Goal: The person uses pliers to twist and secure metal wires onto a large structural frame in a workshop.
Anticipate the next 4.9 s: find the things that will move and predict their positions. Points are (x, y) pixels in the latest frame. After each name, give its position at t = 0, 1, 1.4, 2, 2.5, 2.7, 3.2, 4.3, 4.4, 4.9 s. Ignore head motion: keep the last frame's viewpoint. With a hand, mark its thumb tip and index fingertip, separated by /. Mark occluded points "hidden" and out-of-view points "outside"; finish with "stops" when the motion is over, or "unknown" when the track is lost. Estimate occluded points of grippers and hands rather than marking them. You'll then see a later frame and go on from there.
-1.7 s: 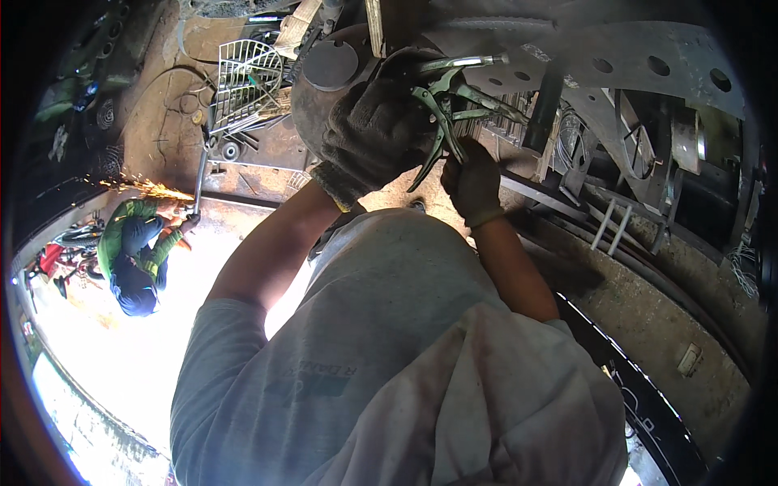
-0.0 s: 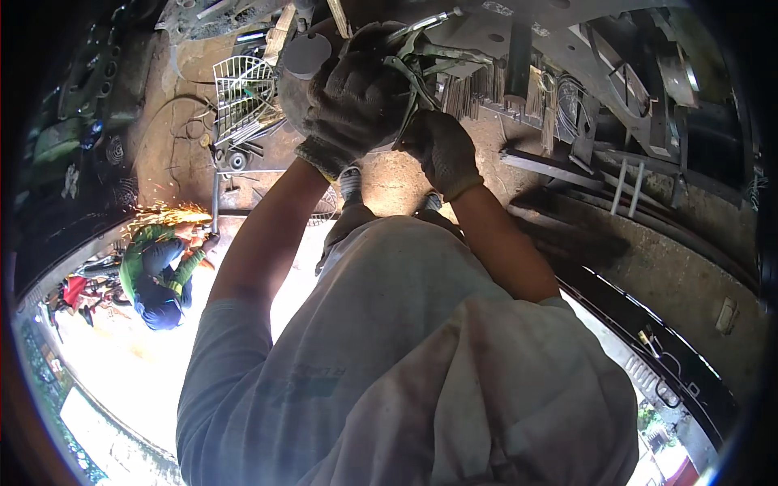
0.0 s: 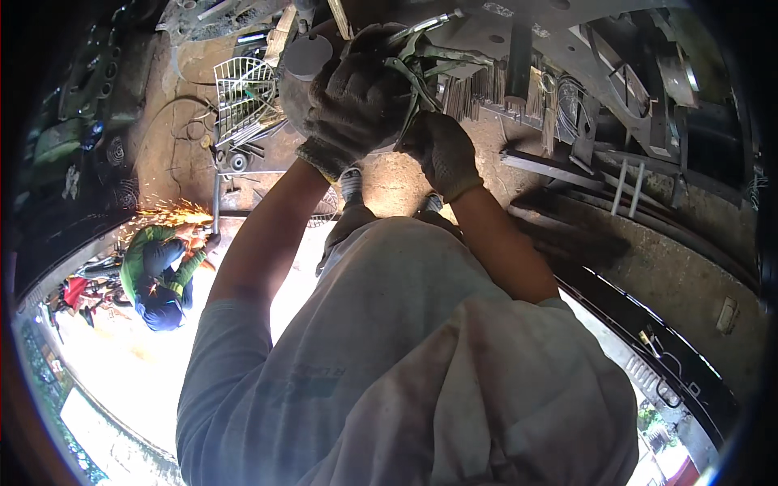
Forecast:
curved thin metal rod: hidden hidden hidden (381, 176) (315, 195) (346, 190) (383, 151) hidden hidden hidden
left hand: (391, 96)/(393, 77) (395, 92)/(394, 79) (396, 97)/(397, 77) (372, 185)/(375, 165) (287, 193)/(302, 172) (331, 189)/(334, 165) (368, 148)/(367, 140) (400, 116)/(405, 87) (398, 112)/(406, 87) (404, 107)/(405, 87)
right hand: (433, 112)/(417, 118) (421, 109)/(422, 120) (427, 111)/(418, 119) (422, 150)/(408, 156) (389, 173)/(377, 170) (393, 163)/(379, 167) (415, 152)/(405, 152) (407, 150)/(418, 148) (416, 133)/(414, 147) (420, 117)/(420, 124)

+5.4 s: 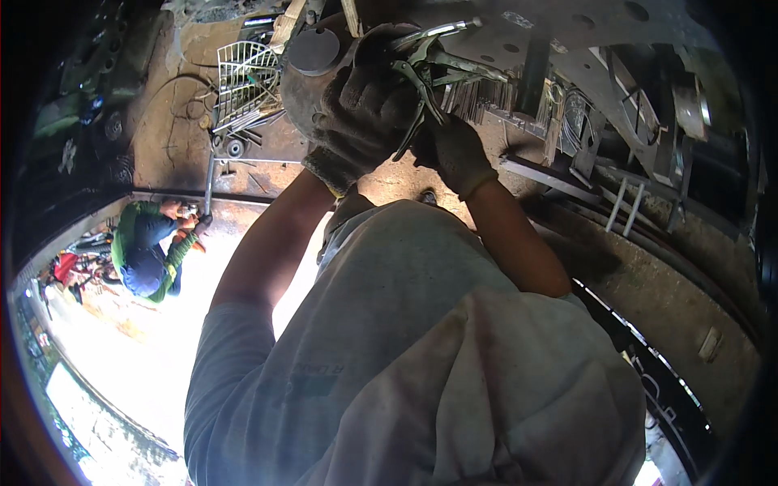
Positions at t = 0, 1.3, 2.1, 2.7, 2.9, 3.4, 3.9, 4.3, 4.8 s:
left hand: (404, 113)/(413, 87) (386, 105)/(376, 86) (407, 106)/(404, 81) (404, 106)/(404, 88) (402, 102)/(407, 86) (397, 104)/(398, 94) (408, 93)/(408, 85) (389, 109)/(372, 78) (297, 181)/(278, 162)
right hand: (417, 139)/(418, 131) (429, 104)/(424, 117) (425, 129)/(428, 114) (453, 110)/(447, 106) (467, 88)/(476, 80) (469, 59)/(448, 46) (460, 62)/(449, 50) (431, 99)/(435, 89) (435, 99)/(428, 109)

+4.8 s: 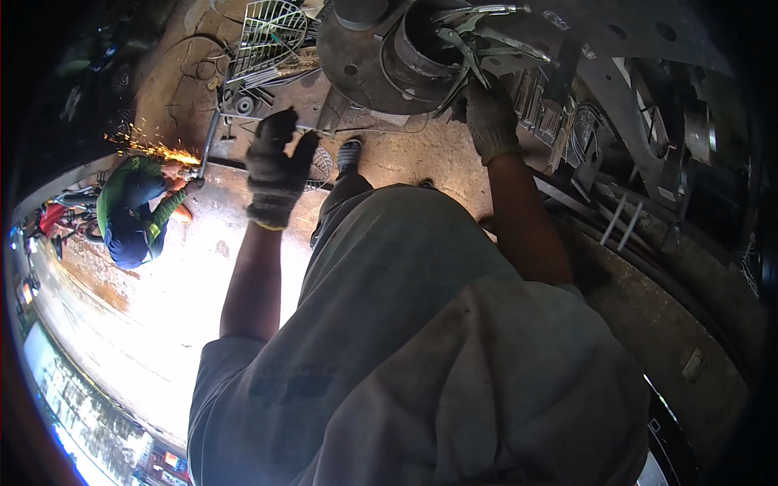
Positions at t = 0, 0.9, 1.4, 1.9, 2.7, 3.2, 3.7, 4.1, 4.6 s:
curved thin metal rod: (406, 96) (356, 165) (350, 129) (343, 111) (311, 76) (305, 53) (307, 44) (307, 51) (307, 54)
left hand: (312, 135)/(296, 111) (281, 129)/(289, 105) (253, 135)/(270, 82) (243, 123)/(271, 63) (288, 37)/(299, 36) (299, 27)/(305, 18) outside/(312, 8) (307, 27)/(312, 8) (297, 34)/(307, 10)
right hand: (467, 76)/(458, 85) (429, 142)/(411, 140) (461, 98)/(427, 59) (459, 77)/(426, 44) (335, 113)/(338, 96) (309, 81)/(312, 52) (320, 53)/(323, 49) (321, 58)/(320, 54) (322, 62)/(322, 57)

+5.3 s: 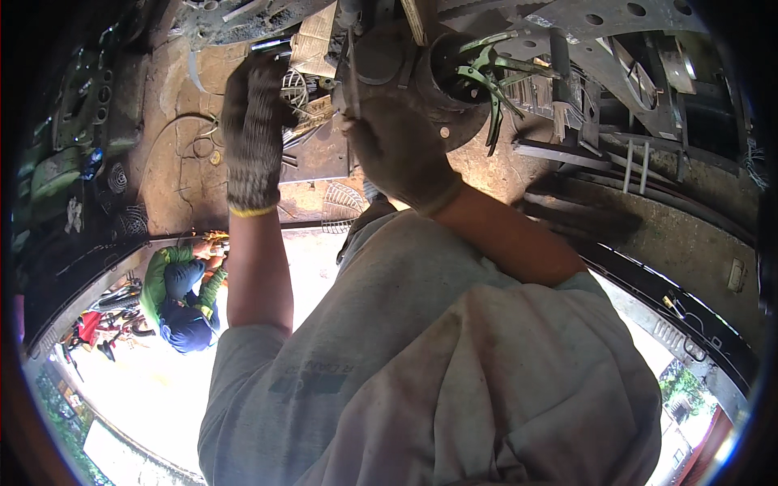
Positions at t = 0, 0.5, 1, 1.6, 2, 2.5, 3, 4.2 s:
curved thin metal rod: (354, 91) (340, 146) (330, 103) (333, 107) (336, 121) (314, 142) (393, 20) (463, 17)
left hand: (273, 75)/(286, 69) (300, 110)/(312, 102) (312, 63)/(316, 55) (311, 65)/(313, 50) (302, 82)/(303, 66) (241, 98)/(252, 59) (279, 173)/(294, 134) (340, 168)/(350, 118)
right hand: (356, 126)/(359, 116) (364, 147)/(360, 155) (350, 123)/(349, 103) (350, 116)/(351, 108) (357, 117)/(359, 106) (372, 113)/(371, 99) (494, 79)/(465, 52) (561, 54)/(511, 41)

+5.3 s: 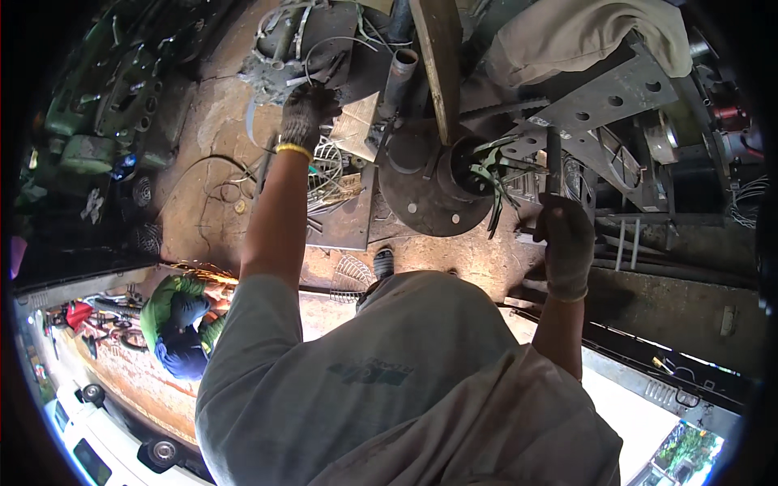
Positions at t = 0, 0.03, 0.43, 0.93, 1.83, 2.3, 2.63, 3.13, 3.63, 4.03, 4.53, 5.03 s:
thin steel rod: hidden hidden hidden hidden hidden hidden hidden hidden (558, 242) (650, 259) (633, 201) (633, 197)
left hand: (333, 108)/(334, 97) (334, 103)/(336, 92) (337, 86)/(326, 75) (344, 182)/(340, 177) (559, 235)/(557, 213) (622, 165)/(627, 154) (609, 149)/(621, 144) (606, 152)/(616, 134) (620, 168)/(623, 156) (625, 171)/(623, 157) (598, 126)/(592, 113) (604, 127)/(593, 115)
right hand: (549, 208)/(540, 198) (551, 210)/(541, 200) (556, 230)/(549, 218) (563, 247)/(551, 243) (523, 262)/(521, 259) (518, 262)/(515, 264) (540, 192)/(540, 192) (537, 194)/(534, 193) (546, 287)/(544, 280) (631, 281)/(625, 266) (621, 242)/(629, 224) (619, 239)/(624, 229)

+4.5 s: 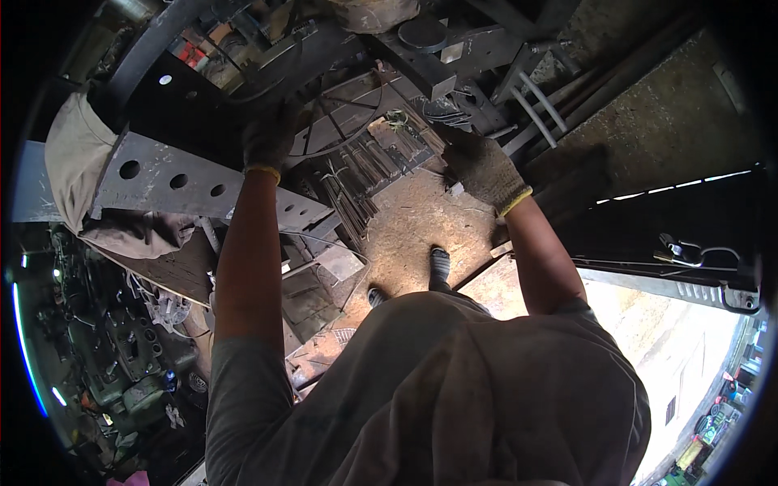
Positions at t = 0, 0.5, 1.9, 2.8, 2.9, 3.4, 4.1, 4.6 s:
thin steel rod: (413, 111) (408, 108) (388, 102) (386, 98) (386, 95) (385, 92) (388, 89) (373, 109)
left hand: (297, 108)/(288, 101) (296, 105)/(288, 102) (298, 101)/(291, 98) (306, 108)/(295, 102) (307, 107)/(295, 103) (295, 104)/(290, 98) (303, 110)/(297, 111) (376, 148)/(366, 129)
right hand: (453, 169)/(441, 139) (445, 170)/(439, 152) (382, 147)/(380, 142) (378, 120)/(372, 124) (371, 117)/(365, 122) (373, 139)/(366, 117) (384, 115)/(366, 118) (349, 194)/(357, 167)

